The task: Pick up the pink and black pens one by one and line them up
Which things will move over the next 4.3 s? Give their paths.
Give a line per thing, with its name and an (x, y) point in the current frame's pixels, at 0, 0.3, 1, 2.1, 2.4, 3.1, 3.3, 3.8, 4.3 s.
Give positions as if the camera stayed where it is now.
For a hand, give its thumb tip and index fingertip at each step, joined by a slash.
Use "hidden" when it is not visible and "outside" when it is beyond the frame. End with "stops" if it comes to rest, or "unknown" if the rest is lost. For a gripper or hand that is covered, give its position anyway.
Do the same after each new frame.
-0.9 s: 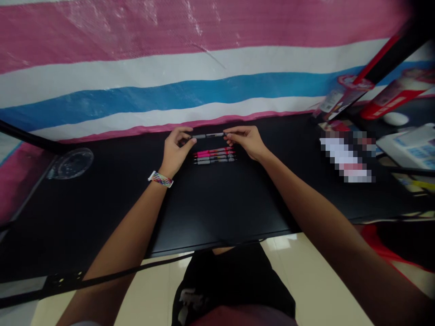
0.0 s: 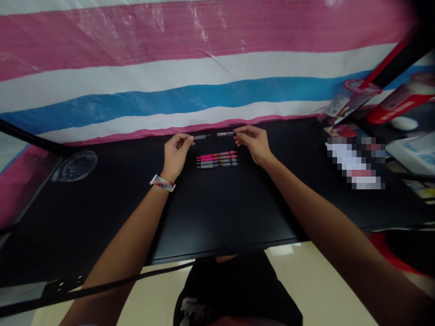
left hand: (194, 137)/(193, 141) (194, 138)/(193, 138) (200, 142)/(199, 137) (201, 144)/(204, 144) (198, 141)/(199, 135) (201, 141)/(200, 136) stops
right hand: (235, 135)/(234, 132) (242, 132)/(240, 130) (231, 138)/(230, 136) (231, 138)/(231, 137) (235, 132)/(224, 132) (239, 129)/(232, 131) (239, 128)/(232, 131) (239, 128)/(233, 130) (241, 124)/(233, 127)

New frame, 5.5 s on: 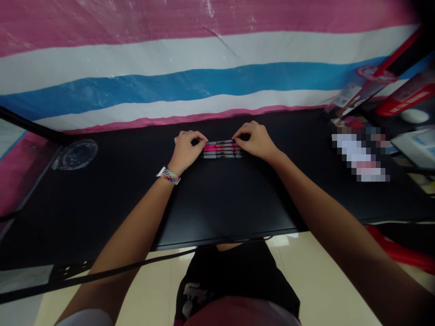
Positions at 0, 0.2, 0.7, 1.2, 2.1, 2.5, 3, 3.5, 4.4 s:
black pen with grey grip: (222, 157) (222, 157) (219, 158) (218, 146) (215, 133) (218, 127) (217, 127) (220, 127) (217, 130)
left hand: (203, 142)/(207, 143) (203, 142)/(207, 143) (202, 141)/(206, 141) (216, 139)/(214, 142) (201, 126)/(203, 141) (206, 129)/(202, 133) (194, 120)/(195, 143) (198, 123)/(196, 138) (211, 134)/(199, 118)
right hand: (238, 141)/(232, 142) (238, 142)/(233, 143) (219, 158)/(221, 161) (221, 149)/(216, 149) (230, 131)/(230, 126) (232, 127)/(234, 124) (235, 125)/(236, 122) (238, 124)/(240, 121) (232, 127)/(233, 126)

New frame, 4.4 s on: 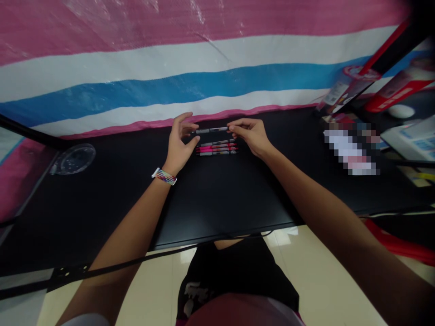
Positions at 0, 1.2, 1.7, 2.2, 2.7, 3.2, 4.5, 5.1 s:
black pen with grey grip: (212, 130) (213, 125) (217, 122) (210, 128) (210, 129) (214, 128) (214, 139) (213, 141)
left hand: (206, 134)/(194, 120) (199, 129)/(195, 126) (202, 131)/(199, 129) (205, 133)/(203, 131) (203, 133)/(204, 133) (205, 134)/(205, 133) (201, 143)/(205, 141) (196, 130)/(198, 126)
right hand: (226, 128)/(228, 126) (232, 122)/(226, 123) (234, 110)/(223, 114) (224, 122)/(224, 123) (224, 124)/(223, 124) (234, 118)/(227, 118) (230, 137)/(226, 138) (231, 127)/(224, 126)

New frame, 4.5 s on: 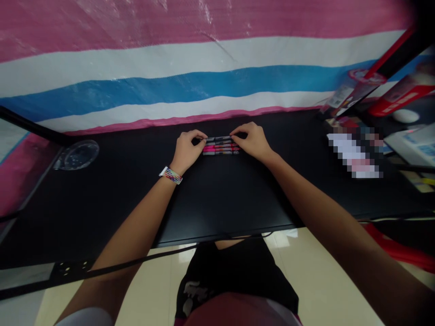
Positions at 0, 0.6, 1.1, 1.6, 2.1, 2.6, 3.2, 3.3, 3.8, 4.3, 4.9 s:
black pen with grey grip: (221, 153) (221, 153) (221, 153) (219, 154) (218, 161) (219, 135) (216, 133) (217, 133) (215, 131) stops
left hand: (203, 142)/(208, 141) (199, 129)/(201, 125) (201, 129)/(207, 131) (198, 127)/(204, 134) (204, 130)/(206, 135) (210, 136)/(211, 136) (208, 133)/(205, 138) (208, 134)/(206, 138) (209, 134)/(206, 130) (200, 127)/(201, 138) (194, 123)/(195, 140)
right hand: (233, 137)/(229, 138) (235, 127)/(227, 126) (230, 131)/(223, 134) (218, 156)/(215, 158) (215, 161)/(212, 161) (231, 128)/(229, 134) (231, 132)/(230, 127) (231, 133)/(230, 128) (231, 132)/(231, 127) (232, 131)/(232, 127) (233, 129)/(233, 125)

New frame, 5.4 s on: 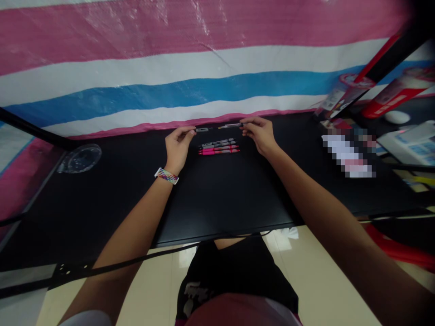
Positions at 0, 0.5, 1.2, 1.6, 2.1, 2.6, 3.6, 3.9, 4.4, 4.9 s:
black pen with grey grip: (219, 128) (217, 131) (215, 133) (216, 134) (217, 129) (218, 129) (218, 129) (216, 132) (217, 139) (217, 140)
left hand: (194, 129)/(195, 130) (206, 137)/(201, 134) (204, 135)/(202, 128) (204, 137)/(204, 136) (205, 134)/(203, 131) (205, 133)/(203, 131) (206, 135)/(204, 132) (203, 137)/(203, 133) (202, 142)/(207, 140) (201, 140)/(206, 140)
right hand: (241, 125)/(240, 123) (233, 131)/(232, 128) (231, 133)/(229, 129) (230, 132)/(230, 129) (238, 123)/(228, 124) (238, 119)/(229, 125) (238, 117)/(228, 121) (229, 129)/(230, 126) (235, 137)/(228, 139) (234, 138)/(228, 139)

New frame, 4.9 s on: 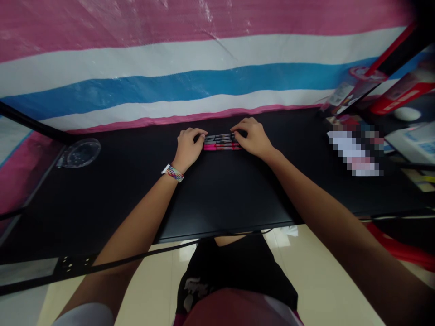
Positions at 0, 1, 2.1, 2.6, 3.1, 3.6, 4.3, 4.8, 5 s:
pink pen: (222, 149) (220, 137) (219, 132) (216, 128) (217, 128) (217, 126) (222, 122) stops
left hand: (202, 136)/(207, 135) (214, 135)/(215, 137) (209, 132)/(211, 132) (209, 130)/(208, 129) (202, 124)/(202, 136) (198, 124)/(200, 137) (196, 127)/(197, 123) stops
right hand: (236, 134)/(230, 135) (223, 136)/(221, 132) (229, 130)/(231, 132) (229, 127)/(232, 125) (231, 125)/(233, 124) (234, 123)/(236, 121) (244, 120)/(245, 117) stops

